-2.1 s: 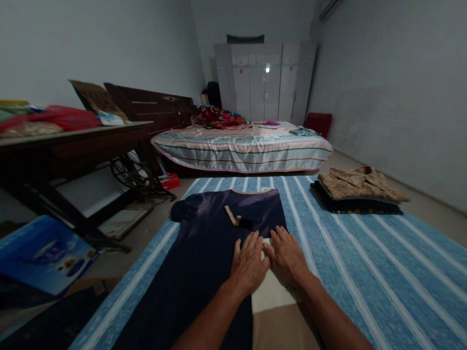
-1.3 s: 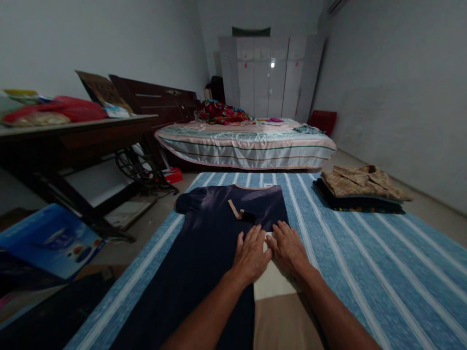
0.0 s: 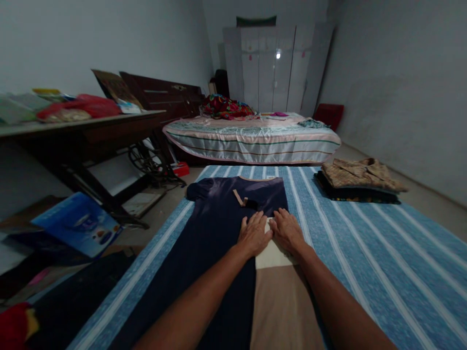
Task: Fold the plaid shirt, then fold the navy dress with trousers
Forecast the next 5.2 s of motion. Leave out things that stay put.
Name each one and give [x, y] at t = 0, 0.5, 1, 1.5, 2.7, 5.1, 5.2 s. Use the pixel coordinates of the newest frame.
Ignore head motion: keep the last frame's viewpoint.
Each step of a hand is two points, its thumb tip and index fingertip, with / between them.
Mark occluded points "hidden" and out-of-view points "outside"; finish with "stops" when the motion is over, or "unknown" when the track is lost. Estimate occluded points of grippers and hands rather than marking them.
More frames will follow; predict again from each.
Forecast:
navy dress with cream and tan panels: [229, 243] [227, 253] [226, 257] [227, 258] [230, 261] [234, 252] [234, 254]
left hand: [271, 231]/[267, 217] [278, 301]/[273, 266] [274, 319]/[270, 278] [275, 315]/[269, 276] [275, 313]/[270, 276] [268, 327]/[265, 315] [264, 320]/[264, 307]
right hand: [271, 221]/[274, 213] [270, 222]/[273, 215] [276, 247]/[278, 235] [276, 247]/[279, 237] [277, 246]/[280, 240] [267, 201]/[265, 201] [271, 196]/[270, 197]

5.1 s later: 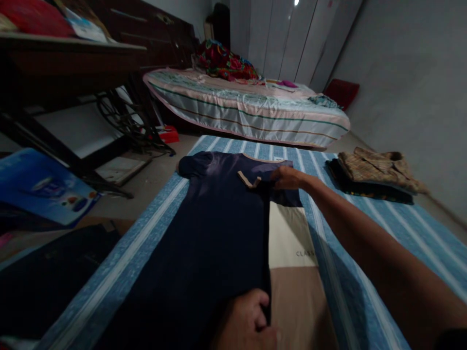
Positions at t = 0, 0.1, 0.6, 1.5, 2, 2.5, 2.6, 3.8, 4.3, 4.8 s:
navy dress with cream and tan panels: [237, 245] [238, 248] [239, 248] [250, 264] [245, 271] [243, 272] [242, 273] [242, 258] [240, 256] [243, 262]
left hand: [280, 337]/[273, 318] [277, 330]/[272, 309] [281, 330]/[276, 323] outside outside outside outside [338, 336]/[334, 298] [326, 319]/[325, 289] [296, 284]/[294, 271]
right hand: [276, 188]/[274, 188] [282, 184]/[281, 185] [279, 188]/[279, 183] outside outside outside outside outside outside outside

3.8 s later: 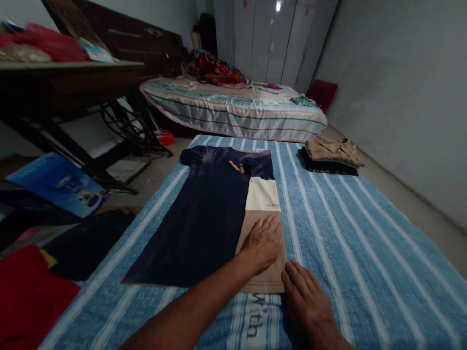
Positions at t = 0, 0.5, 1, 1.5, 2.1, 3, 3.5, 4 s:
left hand: [282, 240]/[283, 226] [277, 235]/[279, 223] [259, 218]/[259, 213] [252, 218]/[249, 216] [264, 214]/[261, 215] [272, 213]/[276, 212] [271, 212]/[272, 209] [271, 210]/[271, 207]
right hand: [297, 295]/[280, 276] [295, 293]/[282, 277] [288, 283]/[276, 266] [282, 281]/[275, 265] [265, 248]/[268, 233] [270, 247]/[267, 246] [267, 254]/[261, 248] [267, 254]/[261, 249]

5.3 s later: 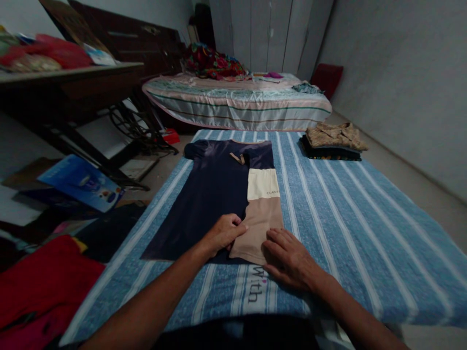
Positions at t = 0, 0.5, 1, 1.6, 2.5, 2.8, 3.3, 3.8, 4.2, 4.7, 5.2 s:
navy dress with cream and tan panels: [228, 194] [229, 195] [229, 195] [225, 197] [222, 198] [222, 197] [222, 196] [222, 192] [222, 189] [222, 186] [224, 181]
left hand: [249, 229]/[244, 228] [245, 244]/[241, 230] [243, 248]/[241, 235] [262, 243]/[267, 240] [269, 252]/[274, 237] [269, 254]/[272, 237] [277, 221]/[275, 206] [276, 226]/[275, 209] [273, 220]/[274, 206] [270, 203]/[268, 188] [265, 206]/[263, 187]
right hand: [268, 266]/[264, 248] [283, 265]/[269, 251] [293, 266]/[280, 260] [275, 254]/[269, 256] [248, 187]/[246, 185] [247, 184]/[245, 182] [256, 165]/[250, 164] [246, 162]/[244, 160] [256, 166]/[254, 166] [264, 164]/[261, 162] [258, 158]/[258, 156]

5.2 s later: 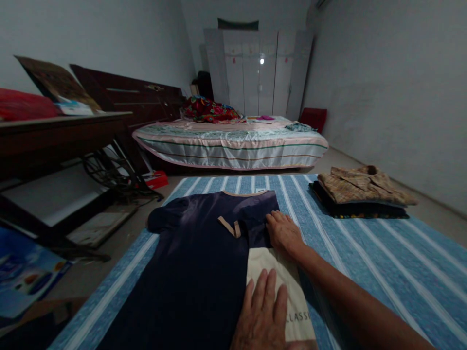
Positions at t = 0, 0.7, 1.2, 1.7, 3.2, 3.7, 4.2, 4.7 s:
navy dress with cream and tan panels: [215, 280] [225, 270] [230, 271] [226, 276] [222, 280] [221, 289] [215, 305] [216, 304]
left hand: outside/[285, 288] [253, 199]/[249, 198] [257, 195]/[257, 195] [260, 195]/[258, 195] [273, 267]/[262, 238] [298, 319]/[286, 267] [306, 349]/[296, 292] [308, 348]/[298, 295]

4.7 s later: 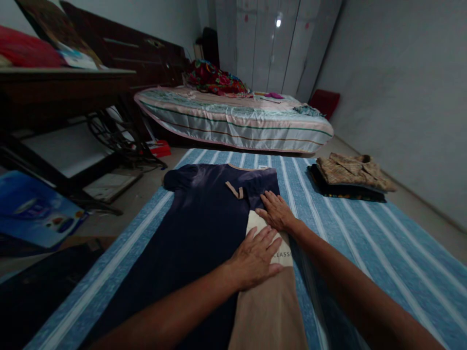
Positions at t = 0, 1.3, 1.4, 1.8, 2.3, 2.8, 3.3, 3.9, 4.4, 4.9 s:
navy dress with cream and tan panels: [219, 243] [216, 259] [216, 258] [216, 262] [216, 262] [216, 260] [217, 260] [217, 259] [220, 253] [220, 249]
left hand: [284, 270]/[282, 242] outside/[296, 302] outside/[296, 303] outside/[303, 313] [288, 330]/[297, 303] [287, 333]/[303, 305] [289, 332]/[292, 315] [289, 327]/[295, 313] [295, 278]/[303, 275] [291, 269]/[293, 270]
right hand: [257, 211]/[262, 196] [258, 227]/[261, 214] [262, 231]/[264, 218] [288, 248]/[284, 242] [289, 281]/[297, 298] [287, 271]/[292, 282] [291, 272]/[297, 284] [287, 266]/[290, 274] [287, 268]/[290, 276] [292, 285]/[300, 297]

